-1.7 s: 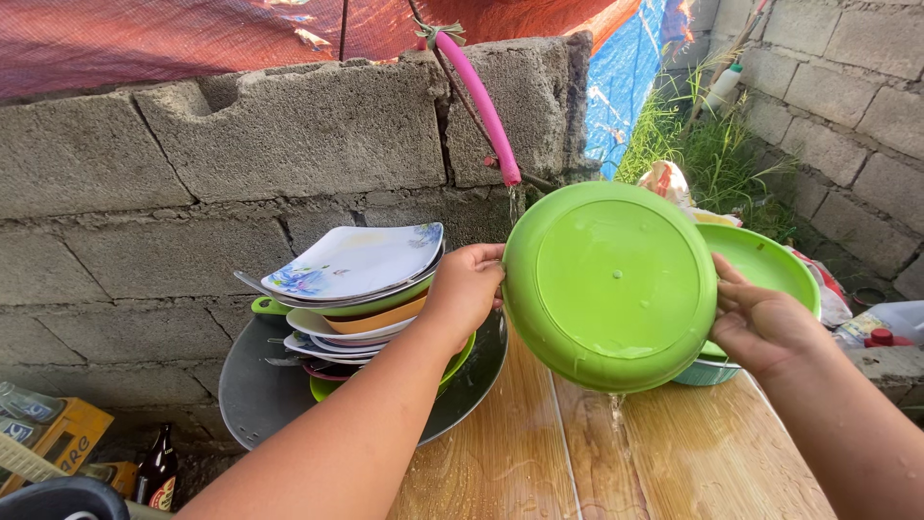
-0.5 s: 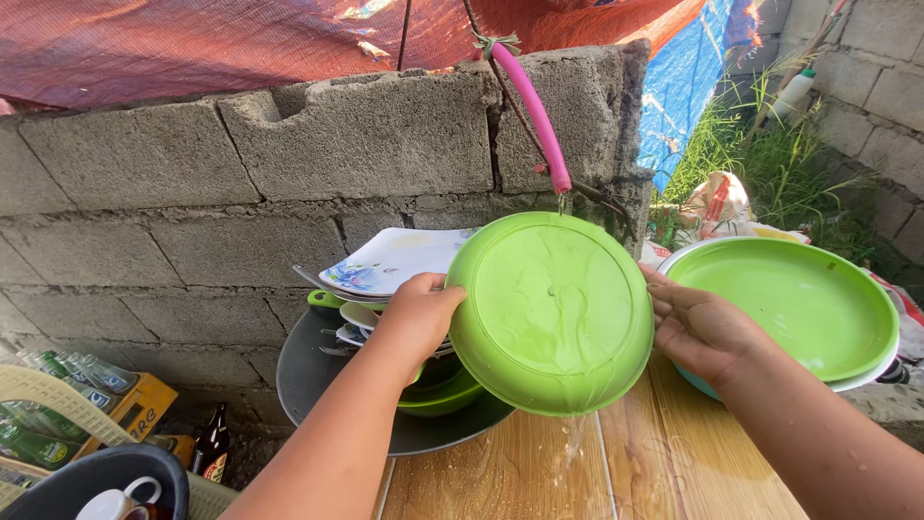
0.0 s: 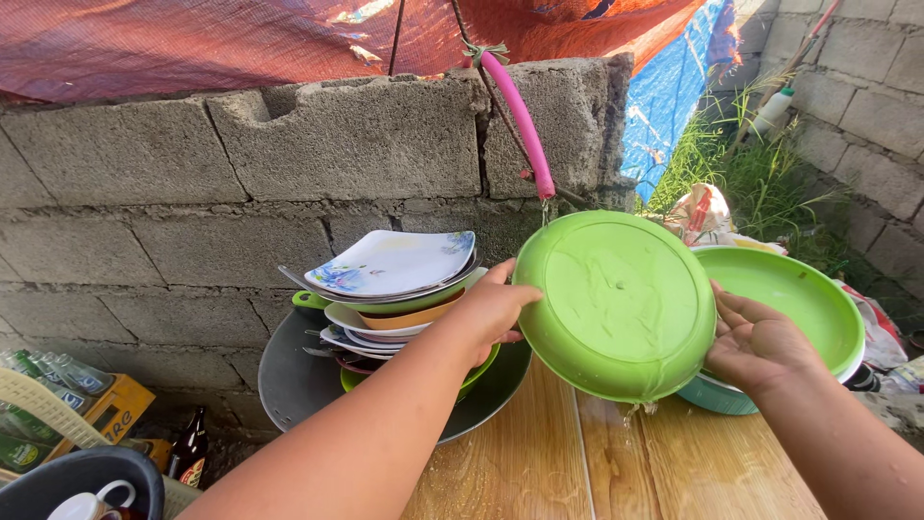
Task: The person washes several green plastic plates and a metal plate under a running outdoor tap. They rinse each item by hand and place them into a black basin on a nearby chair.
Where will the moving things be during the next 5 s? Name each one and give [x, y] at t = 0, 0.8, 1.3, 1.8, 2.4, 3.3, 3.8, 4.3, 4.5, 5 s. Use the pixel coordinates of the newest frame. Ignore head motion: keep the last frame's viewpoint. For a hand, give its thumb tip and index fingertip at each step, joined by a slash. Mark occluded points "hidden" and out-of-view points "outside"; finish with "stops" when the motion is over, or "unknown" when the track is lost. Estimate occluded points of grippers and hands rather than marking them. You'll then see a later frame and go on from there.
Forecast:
green plastic plate: [615, 305] [483, 309] [588, 290] [649, 289] [594, 295] [603, 288] [595, 301] [593, 305] [593, 306] [584, 298]
left hand: [535, 292]/[523, 264] [391, 264]/[398, 261] [510, 280]/[506, 277] [530, 264]/[558, 291] [503, 256]/[510, 243] [533, 308]/[523, 261] [530, 322]/[516, 276] [525, 321]/[512, 274] [525, 323]/[512, 276] [576, 348]/[545, 284]
right hand: [724, 291]/[705, 284] [573, 293]/[557, 288] [695, 281]/[675, 276] [788, 304]/[740, 288] [693, 329]/[679, 339] [711, 324]/[692, 325] [702, 332]/[681, 334] [701, 333]/[680, 335] [700, 333]/[681, 337] [692, 329]/[671, 332]

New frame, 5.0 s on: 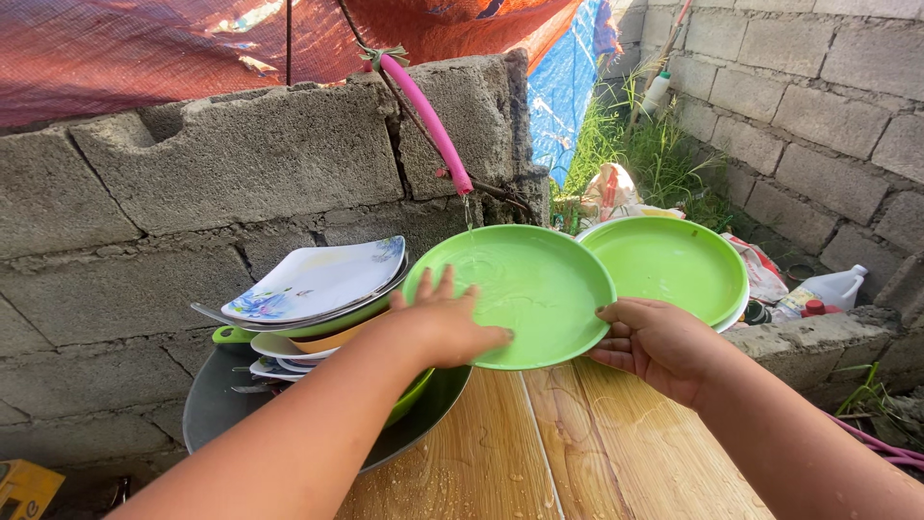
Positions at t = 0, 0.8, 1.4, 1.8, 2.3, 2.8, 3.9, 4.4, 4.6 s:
green plastic plate: [510, 296] [494, 308] [520, 287] [483, 318] [505, 304] [530, 289] [583, 250] [532, 293] [499, 302]
left hand: [508, 346]/[472, 289] [552, 302]/[531, 257] [534, 356]/[552, 307] [549, 309]/[512, 276] [580, 338]/[582, 303] [501, 305]/[461, 267] [534, 336]/[533, 301] [480, 204]/[521, 236] [453, 235]/[473, 238]
right hand: [607, 308]/[591, 314] [589, 319]/[573, 324] [611, 301]/[598, 302] [578, 321]/[560, 329] [601, 309]/[586, 314] [608, 304]/[593, 305] [621, 298]/[615, 281] [559, 369]/[568, 305] [530, 393]/[522, 320]

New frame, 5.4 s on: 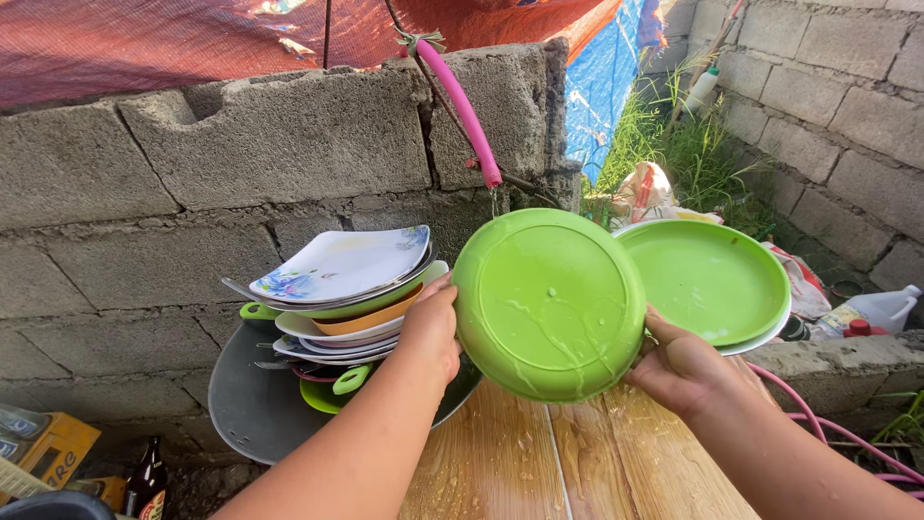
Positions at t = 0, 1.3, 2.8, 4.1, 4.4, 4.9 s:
green plastic plate: [549, 305] [549, 292] [384, 264] [19, 339] outside outside
left hand: [450, 285]/[460, 272] [480, 269]/[471, 252] [323, 274]/[276, 227] [69, 344]/[128, 331] [52, 360]/[96, 340] outside
right hand: [645, 308]/[629, 302] [641, 312]/[628, 291] [507, 299]/[505, 261] [166, 281]/[186, 270] [145, 297]/[164, 286] outside

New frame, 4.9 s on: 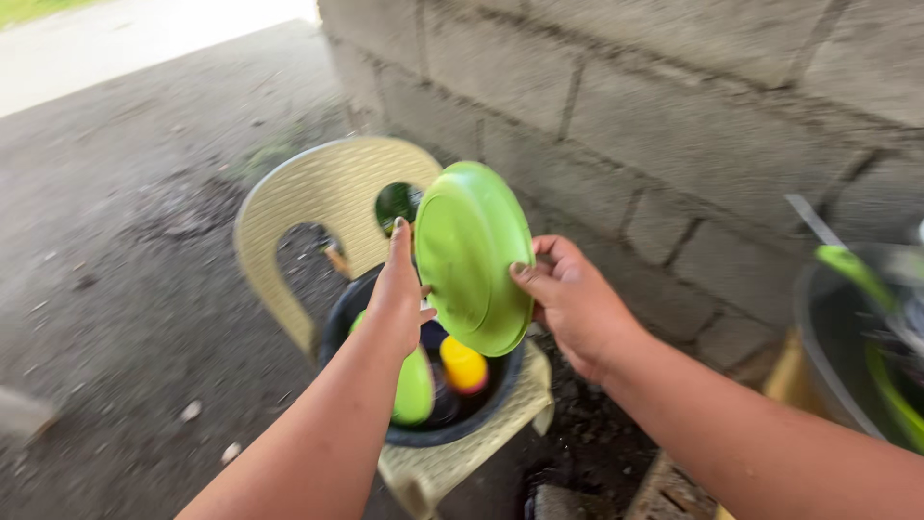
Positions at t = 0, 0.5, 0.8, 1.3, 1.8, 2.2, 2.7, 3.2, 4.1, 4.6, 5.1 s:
green plastic plate: [474, 259] [343, 350] [336, 348] [345, 345] [342, 346] [342, 346] [342, 346] [342, 346] hidden hidden hidden
black plastic basin: [422, 358] [422, 358] [422, 358] [422, 358] [422, 358] [397, 339] [396, 337] [347, 385] stops
left hand: [401, 222]/[410, 232] [358, 317]/[339, 337] [369, 330]/[345, 345] [395, 334]/[345, 352] [341, 402]/[306, 417] [331, 364]/[326, 381] [313, 354]/[316, 376] [459, 247]/[451, 230] outside outside outside
right hand: [518, 265]/[521, 257] [384, 372]/[392, 341] [381, 362]/[387, 355] [393, 357]/[397, 353] [479, 349]/[492, 329] [490, 395]/[491, 372] [483, 406]/[485, 378] [579, 318]/[572, 289] outside outside outside

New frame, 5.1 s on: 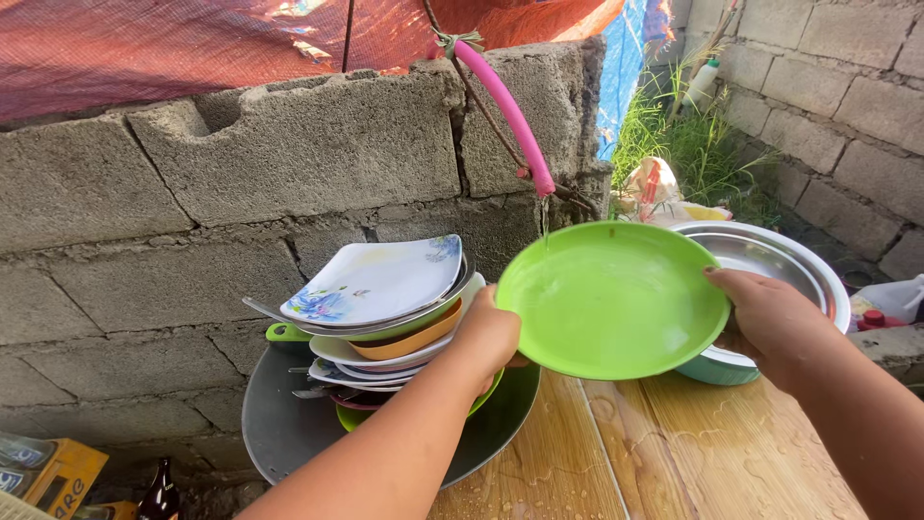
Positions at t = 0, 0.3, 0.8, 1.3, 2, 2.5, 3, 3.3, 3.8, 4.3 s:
green plastic plate: [612, 299] [575, 304] [589, 313] [571, 303] [668, 236] [591, 318] [611, 316] [614, 314] [586, 317] [556, 326]
left hand: [511, 311]/[514, 286] [491, 271]/[473, 235] [629, 312]/[558, 276] [645, 324]/[618, 277] [632, 278]/[618, 295] [520, 243]/[543, 249] [510, 292]/[519, 285] [510, 287]/[527, 290] [491, 290]/[510, 296] [506, 307]/[450, 279]
right hand: [717, 277]/[696, 285] [655, 336]/[643, 347] [686, 302]/[681, 316] [671, 311]/[649, 307] [702, 312]/[714, 273] [657, 410]/[656, 327] [716, 320]/[685, 312] [721, 316]/[690, 309] [678, 312]/[654, 307] [649, 320]/[618, 316]

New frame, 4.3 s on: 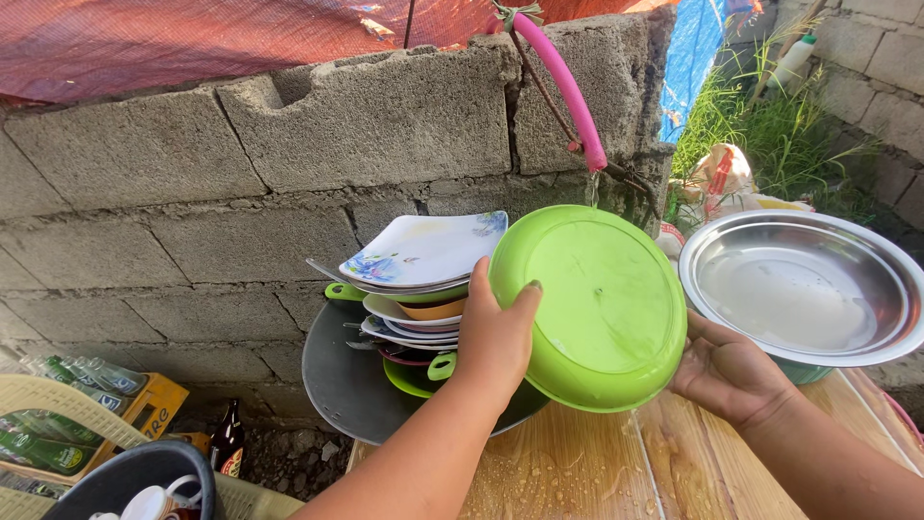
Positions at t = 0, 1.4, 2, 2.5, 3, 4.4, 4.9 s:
green plastic plate: [588, 308] [648, 269] [616, 304] [623, 309] [611, 306] [674, 297] [620, 267]
left hand: [536, 283]/[485, 253] [626, 385]/[605, 303] [650, 263]/[660, 219] [622, 241]/[610, 189] [608, 232]/[568, 228] [584, 265]/[591, 249] [551, 251]/[526, 212]
right hand: [688, 310]/[655, 305] [722, 278]/[708, 269] [703, 301]/[674, 299] [711, 302]/[682, 301] [713, 291]/[685, 288] [782, 348]/[769, 327] [710, 318]/[696, 302]

